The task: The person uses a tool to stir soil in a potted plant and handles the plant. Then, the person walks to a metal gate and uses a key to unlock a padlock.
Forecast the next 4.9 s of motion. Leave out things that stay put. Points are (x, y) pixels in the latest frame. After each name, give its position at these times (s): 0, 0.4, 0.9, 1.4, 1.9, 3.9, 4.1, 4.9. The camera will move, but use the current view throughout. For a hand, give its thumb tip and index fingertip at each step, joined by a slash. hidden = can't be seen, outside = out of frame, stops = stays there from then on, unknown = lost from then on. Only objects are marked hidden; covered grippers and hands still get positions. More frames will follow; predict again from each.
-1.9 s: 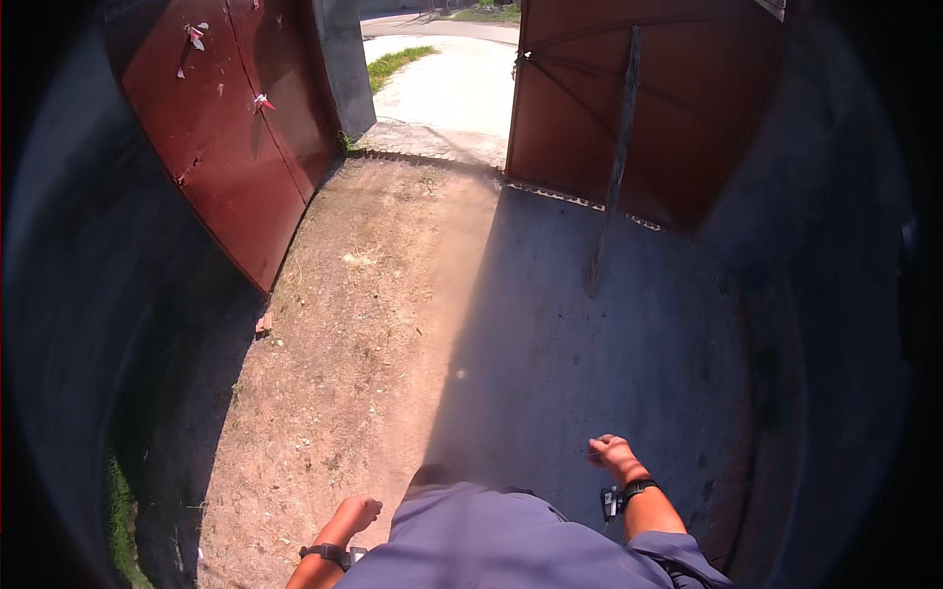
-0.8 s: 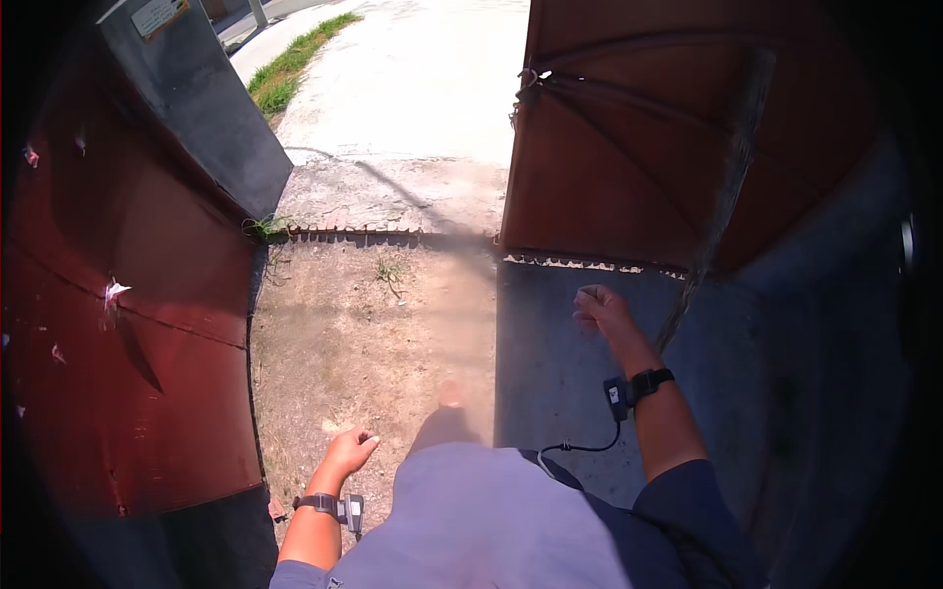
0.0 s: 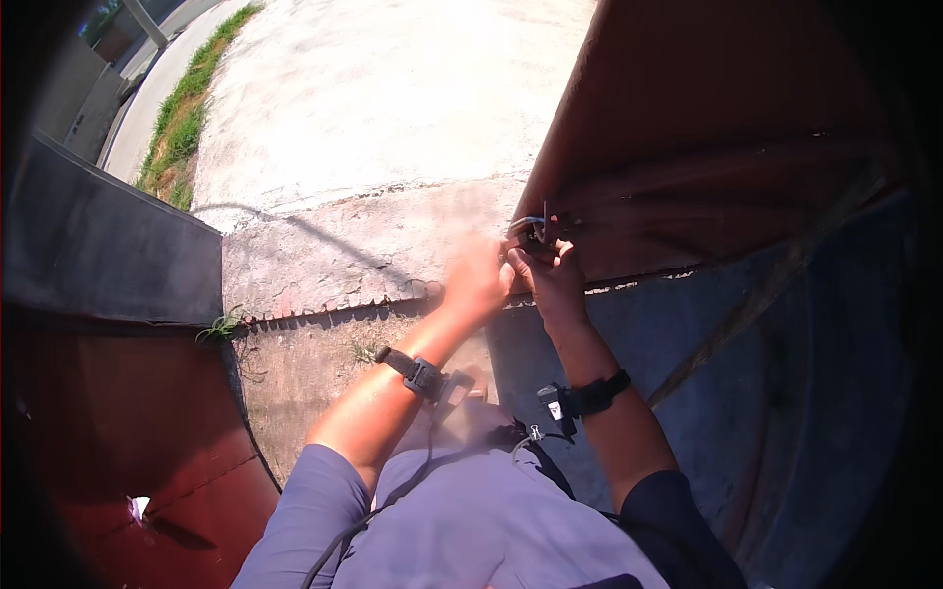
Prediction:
bunch of keys: (508, 253) (511, 269) (327, 332) (286, 267) (296, 154) outside hidden hidden
left hand: (514, 268)/(509, 247) (501, 292)/(499, 288) (338, 335)/(336, 344) (298, 273)/(303, 276) (307, 159)/(309, 164) outside outside outside
right hand: (525, 252)/(547, 239) (534, 254)/(549, 257) (488, 274)/(493, 291) (400, 168)/(405, 182) (449, 89)/(452, 101) (589, 8)/(589, 14) outside outside

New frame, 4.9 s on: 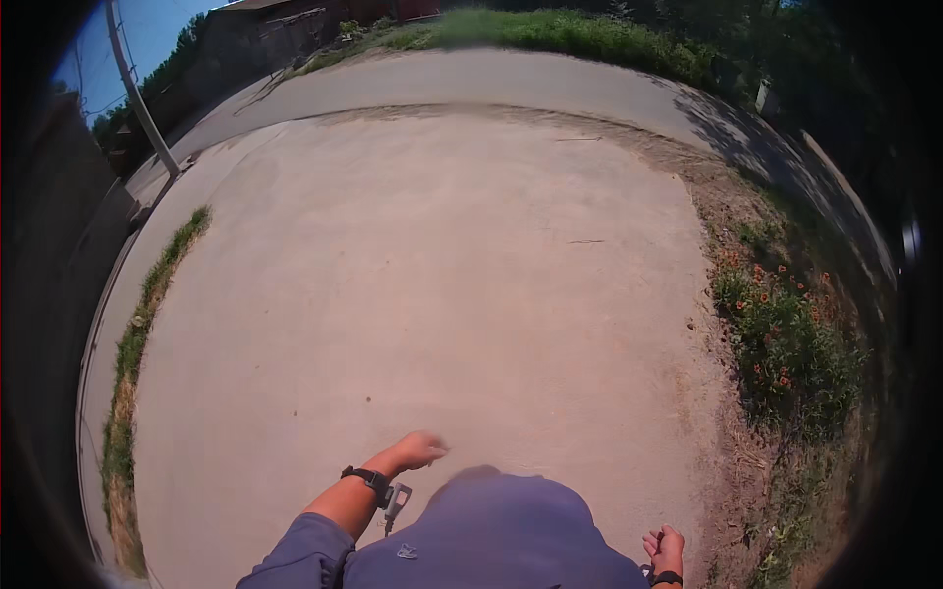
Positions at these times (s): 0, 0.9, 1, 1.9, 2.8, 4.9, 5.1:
left hand: (440, 454)/(437, 454) (547, 201)/(546, 205) (550, 196)/(548, 200) (625, 141)/(625, 145) (682, 129)/(682, 131) (762, 138)/(762, 139) (764, 143)/(763, 144)
right hand: (665, 525)/(661, 527) (690, 264)/(688, 268) (687, 248)/(685, 253) (712, 192)/(712, 198) (741, 179)/(740, 182) (796, 172)/(794, 172) (803, 172)/(801, 172)

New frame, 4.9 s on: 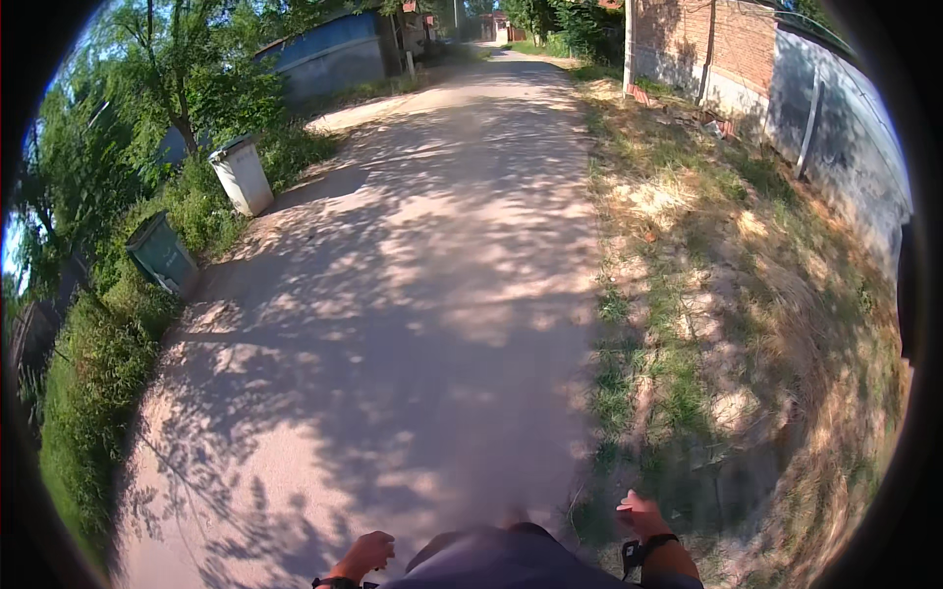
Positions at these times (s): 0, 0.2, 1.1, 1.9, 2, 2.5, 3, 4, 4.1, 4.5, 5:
left hand: (392, 552)/(393, 545) (395, 517)/(396, 512) (434, 270)/(433, 275) (453, 161)/(450, 164) (457, 161)/(455, 164) (457, 150)/(455, 153) (453, 124)/(450, 126) (458, 102)/(455, 105) (458, 96)/(457, 99) (461, 94)/(460, 96) (462, 87)/(462, 88)
right hand: (632, 493)/(626, 503) (614, 408)/(608, 420) (594, 273)/(595, 281) (563, 179)/(565, 181) (563, 170)/(562, 175) (528, 129)/(529, 135) (525, 128)/(523, 127) (512, 101)/(512, 102) (510, 101)/(510, 102) (502, 87)/(502, 89) (505, 84)/(504, 84)

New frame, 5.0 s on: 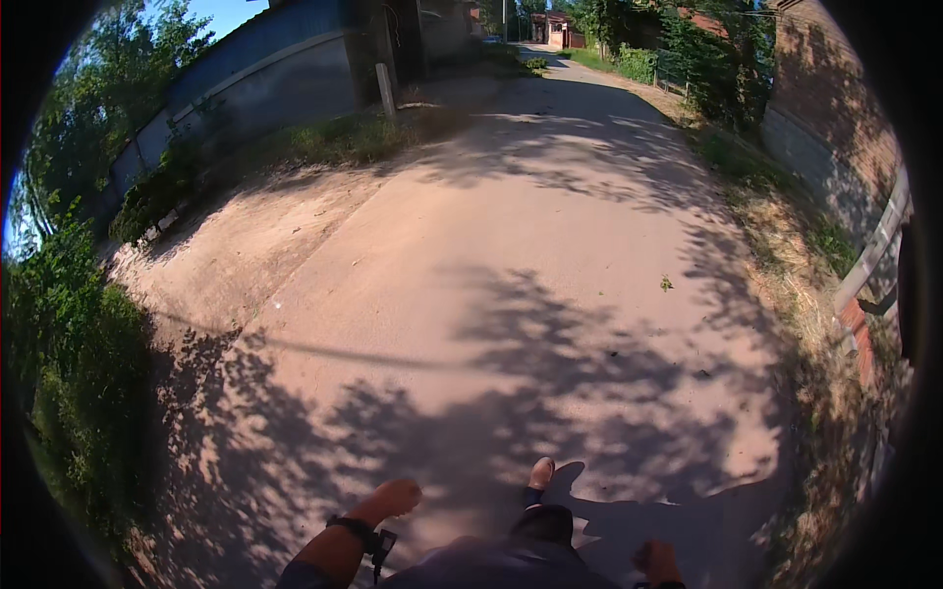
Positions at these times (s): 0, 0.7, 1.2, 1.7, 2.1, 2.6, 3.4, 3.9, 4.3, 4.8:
left hand: (415, 503)/(415, 502) (464, 358)/(467, 358) (505, 234)/(506, 238) (504, 214)/(507, 216) (518, 153)/(519, 158) (527, 145)/(526, 149) (535, 113)/(535, 116) (539, 110)/(539, 113) (540, 96)/(540, 99) (543, 95)/(543, 98)
right hand: (650, 539)/(643, 550) (645, 311)/(641, 322) (644, 258)/(640, 263) (610, 179)/(609, 187) (615, 175)/(613, 180) (598, 131)/(597, 136) (600, 122)/(598, 125) (590, 106)/(590, 110) (593, 103)/(592, 106) (583, 93)/(583, 95)

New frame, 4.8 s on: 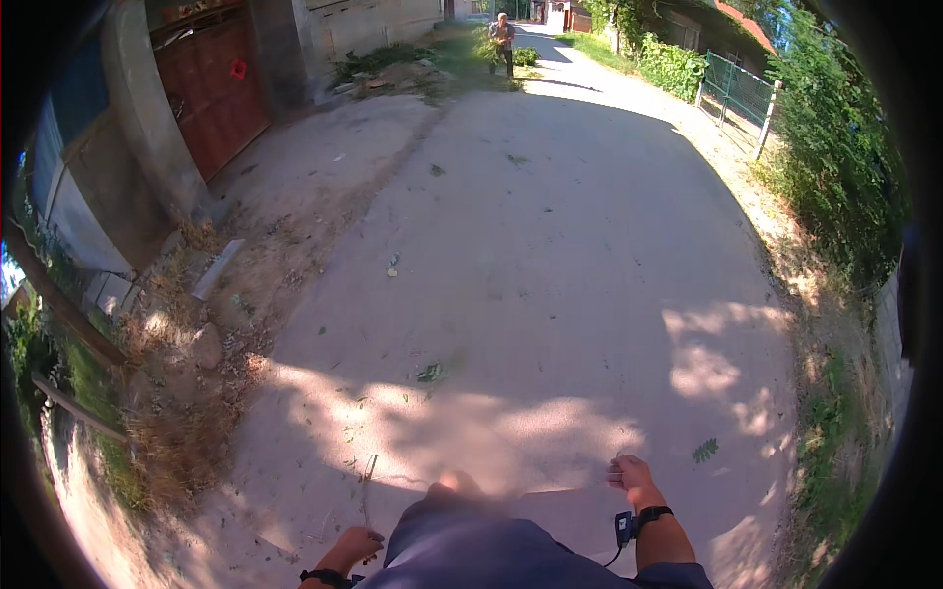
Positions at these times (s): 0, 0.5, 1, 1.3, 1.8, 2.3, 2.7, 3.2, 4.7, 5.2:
bunch of keys: (370, 557) (390, 450) (414, 345) (427, 294) (422, 215) hidden hidden hidden hidden (305, 382)
left hand: (381, 547)/(382, 544) (403, 392)/(410, 392) (428, 318)/(428, 322) (431, 286)/(430, 291) (426, 215)/(426, 221) (427, 212)/(429, 217) (445, 201)/(450, 206) (434, 219)/(437, 222) (368, 350)/(368, 361) (307, 372)/(304, 381)
right hand: (620, 455)/(613, 463) (616, 364)/(610, 376) (597, 273)/(593, 282) (562, 215)/(560, 226) (554, 184)/(552, 193) (512, 167)/(508, 169) (465, 137)/(468, 146) (458, 156)/(456, 159) (272, 263)/(280, 266) (286, 248)/(294, 253)

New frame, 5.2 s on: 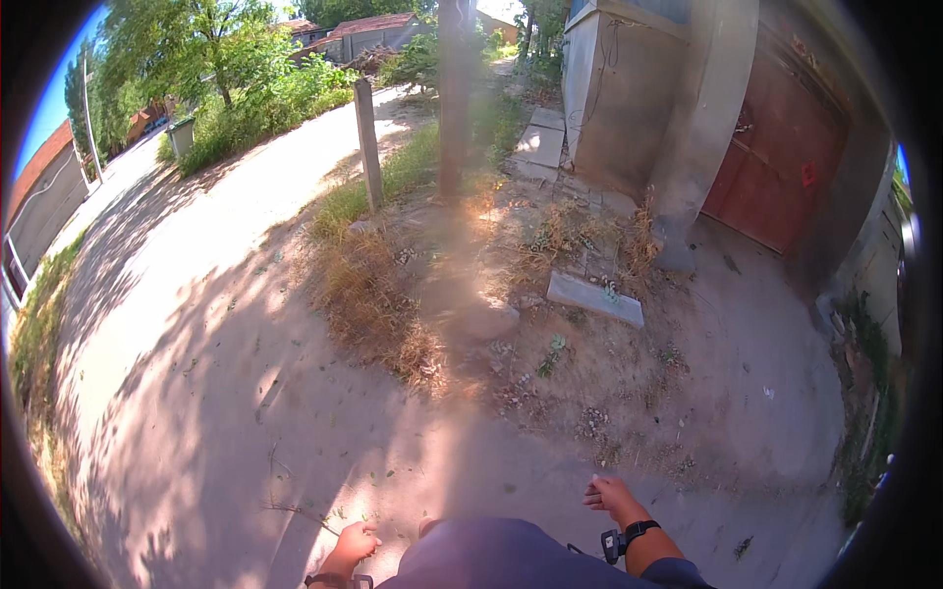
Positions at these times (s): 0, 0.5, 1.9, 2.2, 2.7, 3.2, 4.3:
bunch of keys: (370, 536) hidden (619, 415) (659, 408) hidden hidden (790, 350)
left hand: (380, 543)/(377, 531) (443, 536)/(441, 528) (621, 422)/(614, 423) (663, 411)/(656, 413) (709, 391)/(706, 390) (730, 362)/(727, 363) (793, 351)/(789, 353)
right hand: (595, 478)/(589, 487) (653, 532)/(640, 539) (689, 566)/(675, 569) (746, 520)/(734, 525) (763, 502)/(753, 505) (791, 465)/(783, 467) (847, 406)/(849, 417)

